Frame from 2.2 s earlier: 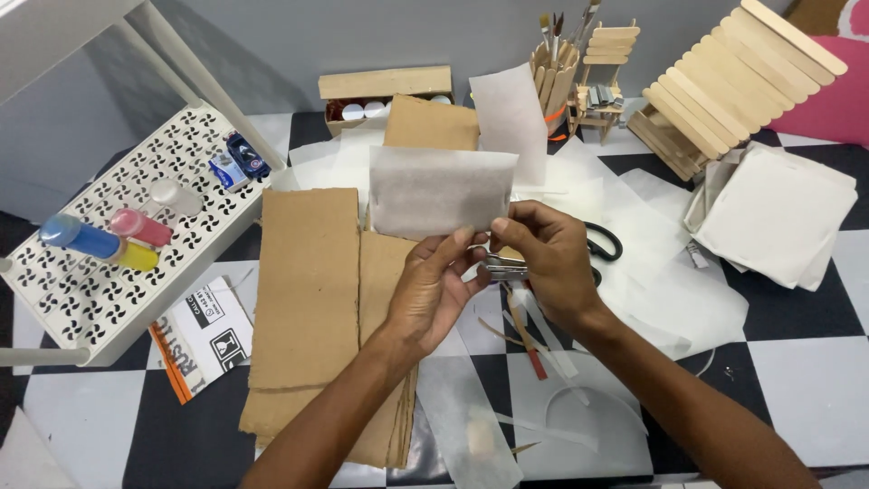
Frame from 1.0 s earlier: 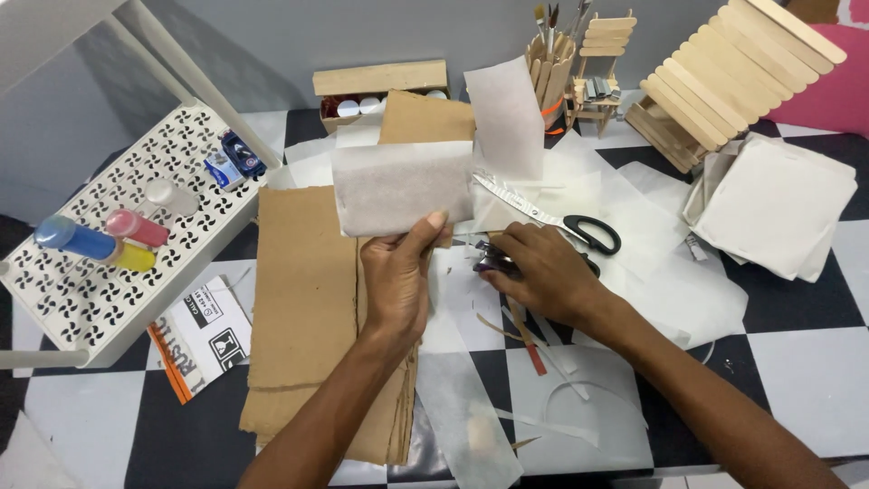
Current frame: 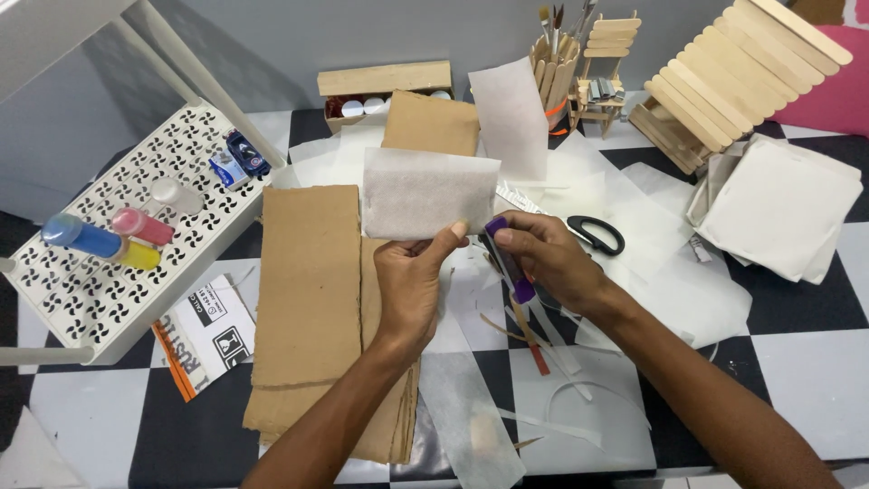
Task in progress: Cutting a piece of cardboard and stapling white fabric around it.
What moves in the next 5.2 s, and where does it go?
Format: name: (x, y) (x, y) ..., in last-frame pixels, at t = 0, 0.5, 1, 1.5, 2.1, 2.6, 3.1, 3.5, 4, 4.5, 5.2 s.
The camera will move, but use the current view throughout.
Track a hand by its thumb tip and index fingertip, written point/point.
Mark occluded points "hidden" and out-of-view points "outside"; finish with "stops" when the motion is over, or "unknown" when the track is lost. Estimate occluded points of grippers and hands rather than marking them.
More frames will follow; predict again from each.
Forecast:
cardboard piece wrapped in white fabric: (429, 194) (437, 193) (418, 188) (431, 191) (474, 199) (472, 197) (472, 189) (470, 190) (479, 196) (487, 201) (452, 186)
purple stapler: (509, 259) (516, 264) (525, 260) (520, 277) (520, 277) (520, 277) (520, 269) (513, 278) (514, 270) (517, 271) (589, 204)
left hand: (469, 226)/(461, 227) (479, 227)/(472, 223) (456, 221)/(454, 220) (464, 223)/(464, 223) (470, 217)/(458, 213) (477, 220)/(466, 218) (472, 225)/(462, 218) (471, 227)/(460, 219) (478, 232)/(467, 226) (484, 239)/(475, 231) (453, 220)/(441, 219)
right hand: (494, 233)/(476, 238) (494, 236)/(484, 246) (498, 253)/(495, 248) (488, 253)/(494, 225) (523, 222)/(520, 210) (487, 229)/(483, 224) (485, 277)/(495, 248) (500, 255)/(494, 240) (505, 239)/(491, 235) (501, 240)/(492, 235) (559, 208)/(583, 170)

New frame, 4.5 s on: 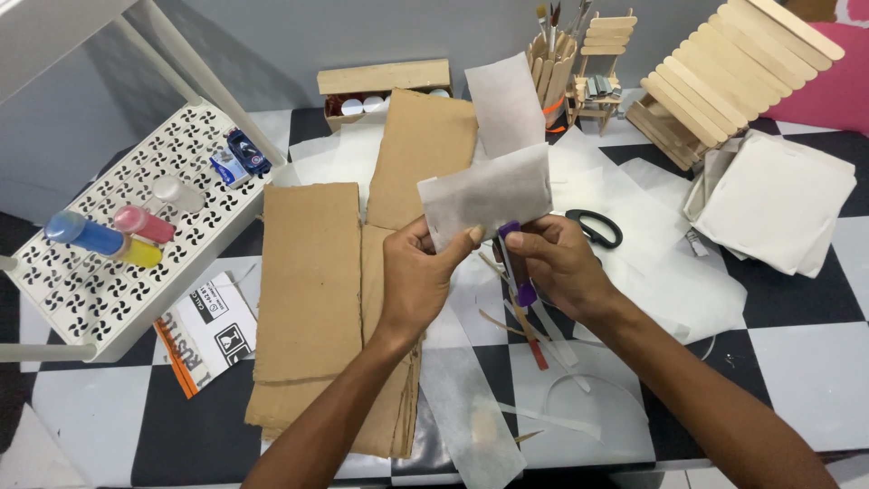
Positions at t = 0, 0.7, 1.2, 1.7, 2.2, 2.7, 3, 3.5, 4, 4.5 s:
cardboard piece wrapped in white fabric: (486, 196) (452, 180) (503, 219) (448, 156) (473, 168) (471, 168) (476, 176) (500, 188) (473, 166) (480, 173)
purple stapler: (516, 264) (587, 197) (563, 190) (509, 243) (504, 261) stops
left hand: (484, 233)/(474, 226) (453, 215)/(442, 214) (486, 237)/(464, 182) (455, 203)/(447, 199) (480, 220)/(468, 215) (462, 211)/(460, 205) (469, 220)/(467, 215) (491, 236)/(485, 233) (468, 213)/(460, 203) (483, 219)/(476, 215)
right hand: (501, 234)/(491, 230) (558, 202)/(581, 165) (523, 220)/(551, 168) (495, 262)/(501, 219) (470, 239)/(478, 243) (479, 241)/(476, 243) (480, 244)/(484, 237) (489, 247)/(492, 201) (483, 234)/(483, 231) (467, 233)/(474, 237)

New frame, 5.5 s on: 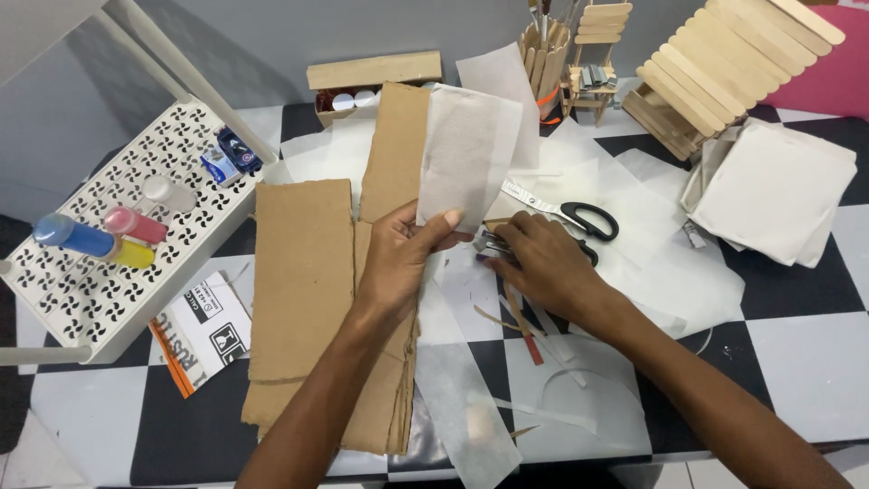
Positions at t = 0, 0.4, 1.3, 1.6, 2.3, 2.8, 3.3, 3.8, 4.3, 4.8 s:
cardboard piece wrapped in white fabric: (466, 159) (467, 162) (466, 163) (468, 165) (473, 168) (480, 176) (482, 175) (466, 159) (482, 185) (469, 177)
left hand: (461, 212)/(462, 208) (461, 210)/(461, 204) (464, 215)/(464, 207) (468, 219)/(465, 211) (473, 217)/(470, 211) (476, 222)/(474, 218) (474, 224)/(477, 221) (453, 208)/(457, 199) (460, 221)/(459, 204) (445, 207)/(444, 198)
right hand: (489, 258)/(494, 231) (500, 224)/(479, 238) (495, 222)/(474, 248) (496, 224)/(477, 241) (494, 232)/(478, 246) (494, 233)/(493, 258) (489, 234)/(492, 260) (500, 237)/(508, 225) (556, 165)/(549, 143) (493, 222)/(498, 204)

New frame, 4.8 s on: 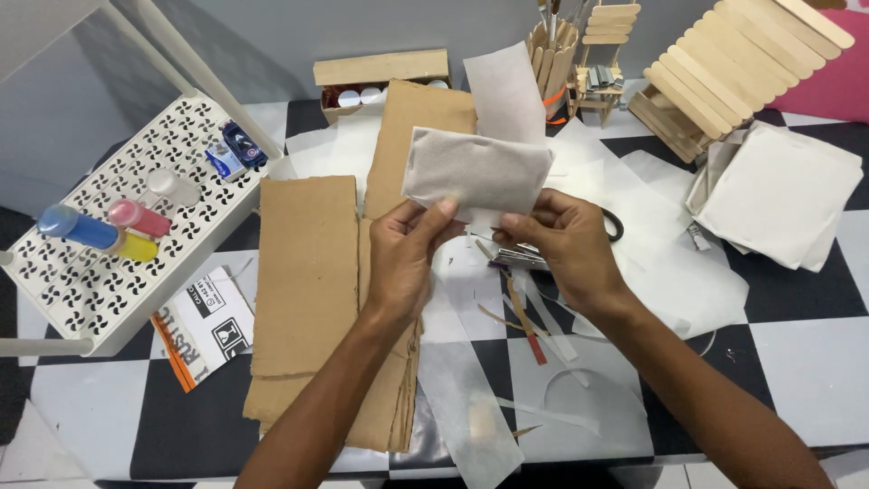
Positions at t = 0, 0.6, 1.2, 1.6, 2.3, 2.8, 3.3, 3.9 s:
cardboard piece wrapped in white fabric: (477, 174) (469, 178) (471, 181) (459, 185) (455, 173) (452, 187) (456, 189) (480, 194)
left hand: (452, 203)/(451, 194) (447, 197)/(453, 192) (461, 202)/(477, 224) (467, 207)/(465, 212) (452, 204)/(453, 190) (471, 214)/(485, 196) (474, 217)/(480, 197) (495, 227)/(494, 208)
right hand: (500, 219)/(504, 201) (513, 204)/(514, 208) (507, 216)/(509, 222) (498, 224)/(498, 229) (515, 219)/(501, 206) (488, 248)/(483, 234) (490, 235)/(493, 203) (491, 252)/(505, 203)

